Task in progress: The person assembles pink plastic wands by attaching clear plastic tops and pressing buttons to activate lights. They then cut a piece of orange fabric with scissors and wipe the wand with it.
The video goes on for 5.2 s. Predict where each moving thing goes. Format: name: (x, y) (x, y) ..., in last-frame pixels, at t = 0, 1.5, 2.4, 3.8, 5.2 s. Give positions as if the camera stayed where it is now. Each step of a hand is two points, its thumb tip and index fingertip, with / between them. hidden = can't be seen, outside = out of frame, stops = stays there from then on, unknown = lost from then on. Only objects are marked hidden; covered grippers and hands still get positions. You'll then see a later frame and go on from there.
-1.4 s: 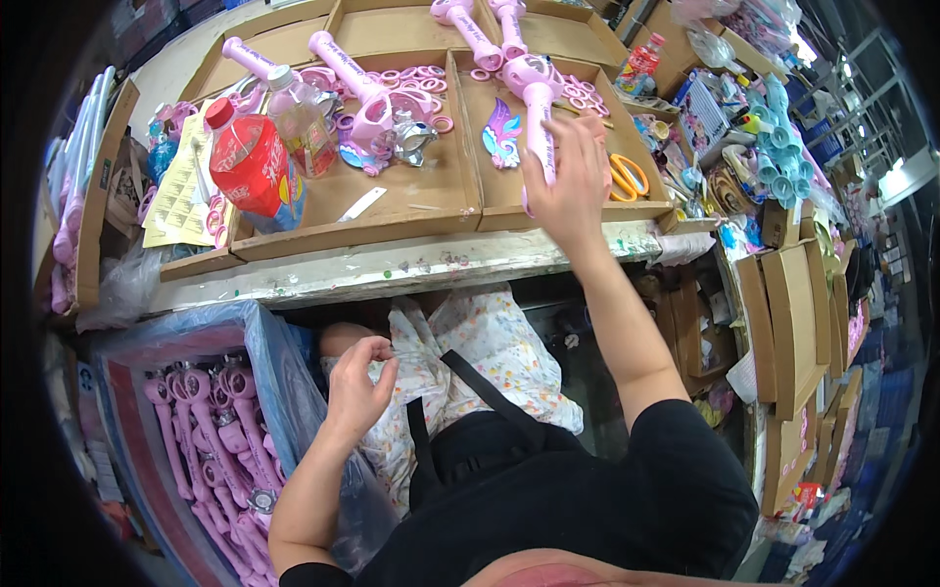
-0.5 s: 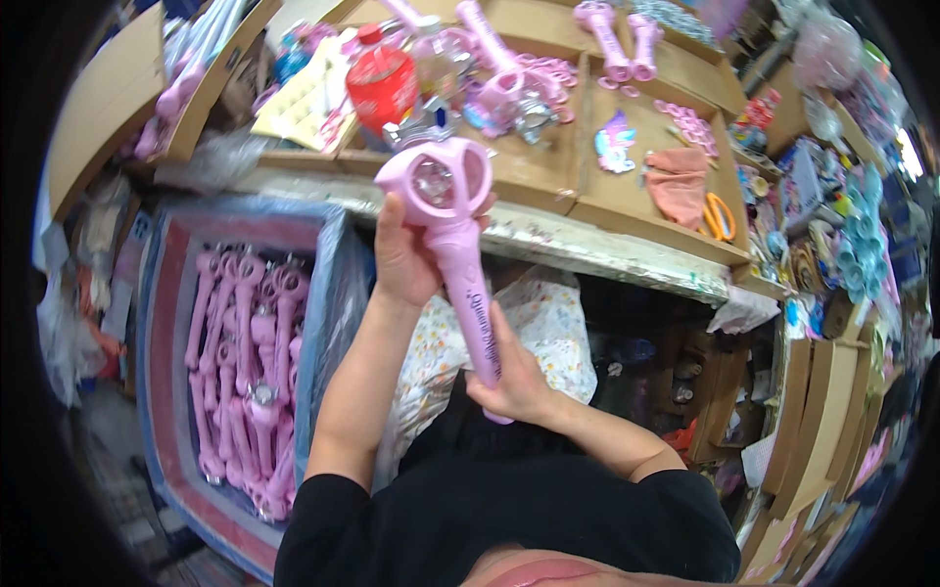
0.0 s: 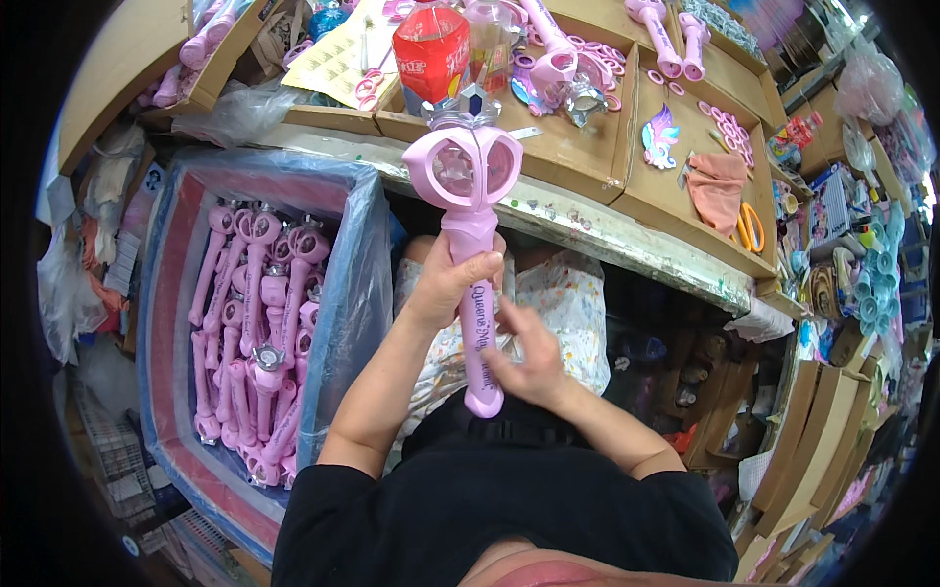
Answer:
pink toy wand with silver crown: (472, 247) (463, 214) (467, 213) (568, 258) (510, 274)
left hand: (498, 261)/(497, 244) (489, 227)/(475, 182) (485, 230)/(467, 177) (591, 310)/(570, 202) (530, 299)/(508, 238)
right hand: (491, 343)/(511, 292) (462, 350)/(467, 311) (462, 353)/(469, 317) (488, 343)/(494, 322) (632, 185)/(595, 161)

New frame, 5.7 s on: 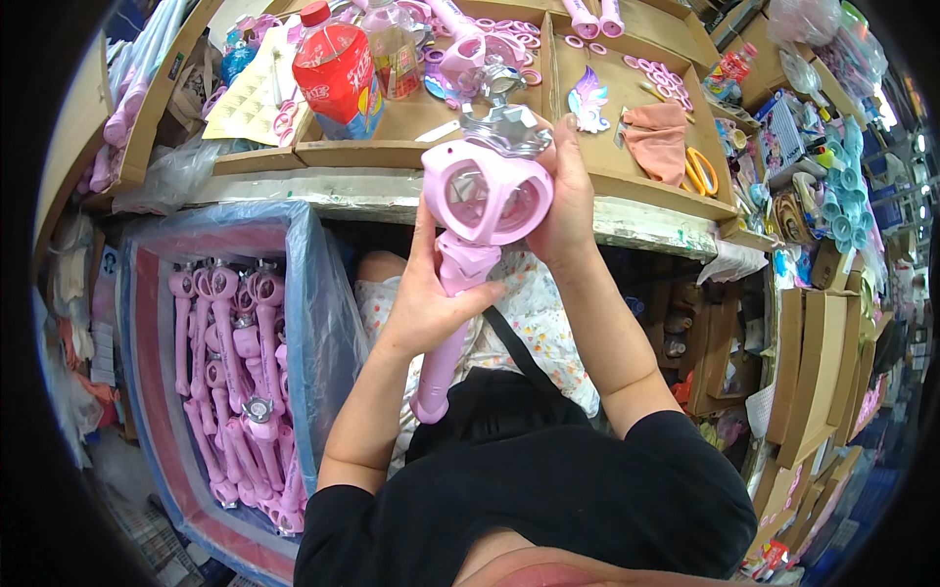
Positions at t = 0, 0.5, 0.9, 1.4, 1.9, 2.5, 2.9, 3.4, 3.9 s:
pink toy wand with silver crown: (464, 264) (452, 273) (448, 285) (462, 273) (453, 259) (446, 247) (453, 250) (452, 247) (448, 241)
left hand: (498, 291)/(432, 185) (493, 292)/(418, 192) (487, 301)/(433, 205) (483, 321)/(473, 257) (474, 286)/(464, 254) (464, 276)/(424, 223) (472, 288)/(436, 232) (479, 284)/(449, 237) (468, 280)/(424, 227)
right hand: (572, 115)/(508, 110) (534, 127)/(486, 132) (472, 221)/(476, 147) (490, 132)/(488, 112) (562, 109)/(539, 96) (458, 193)/(456, 173) (518, 150)/(519, 139) (533, 157)/(544, 131) (456, 186)/(468, 162)

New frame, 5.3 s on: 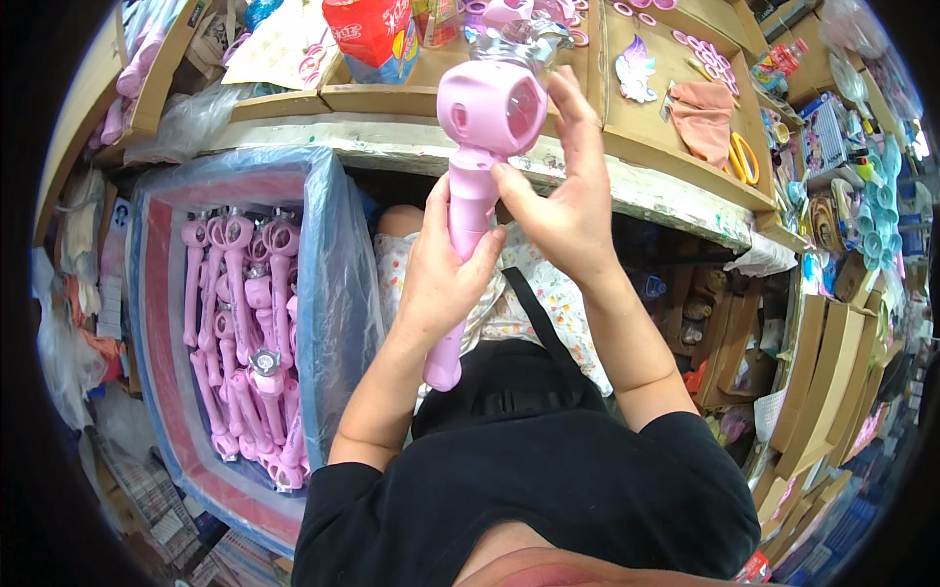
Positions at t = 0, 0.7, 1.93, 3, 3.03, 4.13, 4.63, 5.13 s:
pink toy wand with silver crown: (472, 194) (433, 185) (662, 360) (539, 195) (525, 181) (455, 191) (477, 227) (510, 253)
left hand: (504, 231)/(461, 176) (470, 208)/(443, 167) (609, 411)/(660, 296) (570, 276)/(534, 151) (559, 260)/(523, 146) (398, 207)/(455, 136) (451, 290)/(426, 152) (509, 327)/(458, 155)
right hand: (501, 163)/(556, 78) (486, 256)/(508, 193) (477, 294)/(475, 270) (468, 338)/(458, 310) (468, 341)/(459, 315) (480, 326)/(481, 308) (497, 293)/(502, 272) (506, 260)/(514, 245)

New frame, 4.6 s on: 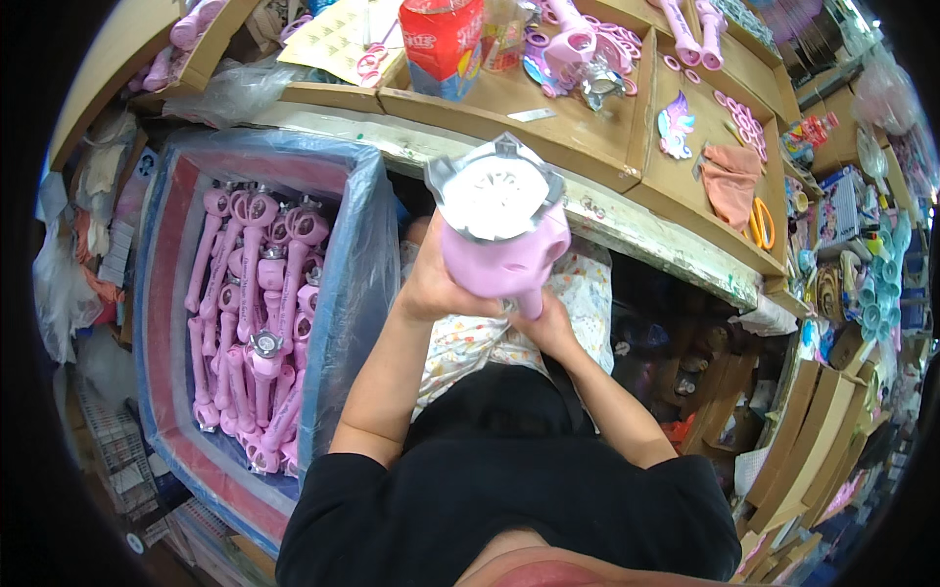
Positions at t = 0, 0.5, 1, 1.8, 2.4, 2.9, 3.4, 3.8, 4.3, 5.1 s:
pink toy wand with silver crown: (507, 252) (534, 283) (486, 244) (451, 222) (392, 205) (354, 215) (344, 217) (336, 227) (337, 233) (323, 236)
left hand: (487, 310)/(477, 174) (535, 353)/(513, 185) (379, 183)/(390, 137) (292, 178)/(342, 141) (336, 229)/(431, 177) (357, 205)/(373, 201) (340, 210)/(359, 208) (327, 209)/(335, 215) (319, 209)/(329, 210) (274, 206)/(285, 218)
right hand: (510, 318)/(518, 299) (523, 288)/(533, 274) (543, 359)/(539, 333) (553, 335)/(554, 310) (495, 338)/(497, 310) (484, 327)/(474, 289) (467, 339)/(456, 307) (456, 330)/(459, 278) (451, 329)/(462, 270) (435, 320)/(445, 244)

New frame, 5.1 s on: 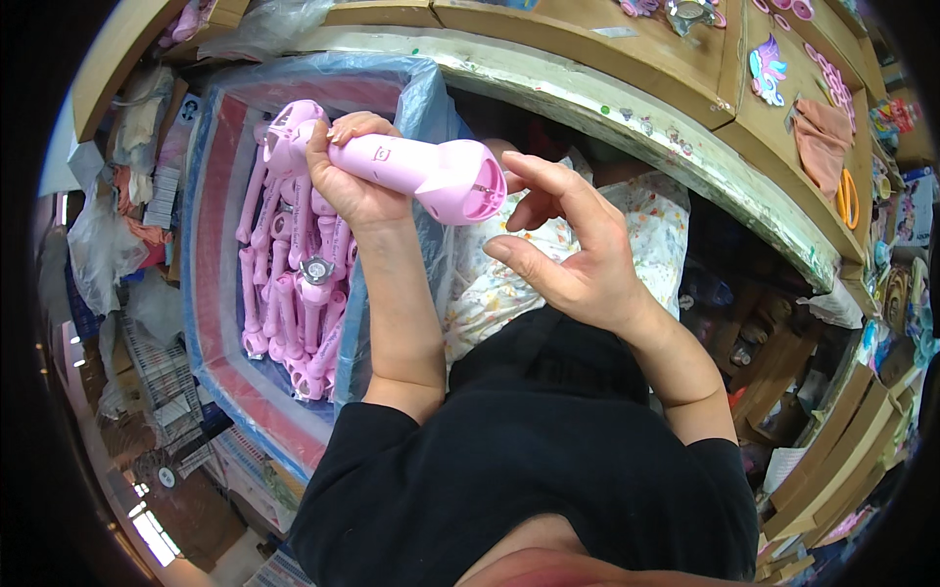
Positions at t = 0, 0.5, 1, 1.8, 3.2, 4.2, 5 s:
pink toy wand with silver crown: (370, 156) (359, 138) (400, 138) (442, 62) (557, 52) (545, 54) (400, 43)
orange cloth: (822, 141) (822, 141) (822, 141) (814, 152) (737, 51) (713, 94) (824, 183)
left hand: (314, 126)/(328, 138) (353, 122)/(363, 125) (351, 105)/(364, 111) (389, 56)/(405, 32) (573, 29)/(565, 15) (560, 37)/(557, 20) (428, 16)/(443, 7)
right hand: (490, 251)/(506, 161) (520, 227)/(524, 188) (541, 211)/(530, 148) (841, 129)/(852, 150) (773, 49)/(736, 31) (748, 52)/(721, 52) (584, 196)/(578, 150)

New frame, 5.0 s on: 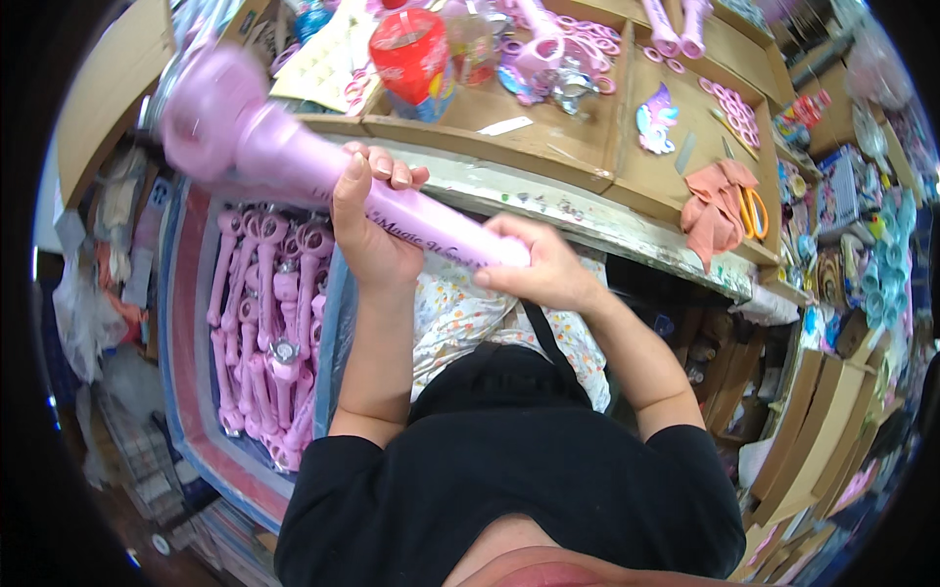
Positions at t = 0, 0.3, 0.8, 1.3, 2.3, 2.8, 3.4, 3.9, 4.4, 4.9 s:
pink toy wand with silver crown: (338, 179) (365, 200) (485, 261) (499, 265) (590, 324) (589, 338) (584, 333) (575, 331) (553, 295) (449, 220)
left hand: (354, 164)/(364, 149) (374, 207)/(392, 183) (497, 284)/(506, 269) (522, 304)/(515, 266) (570, 405)/(595, 300) (563, 421)/(593, 330) (563, 410)/(593, 309) (558, 411)/(590, 326) (550, 362)/(556, 292) (338, 228)/(441, 158)
right hand: (482, 276)/(477, 239) (465, 352)/(460, 322) (616, 212)/(598, 165) (630, 190)/(595, 155) (704, 231)/(663, 171) (710, 230)/(662, 162) (696, 243)/(645, 166) (706, 262)/(649, 172) (720, 290)/(658, 169) (471, 363)/(468, 319)

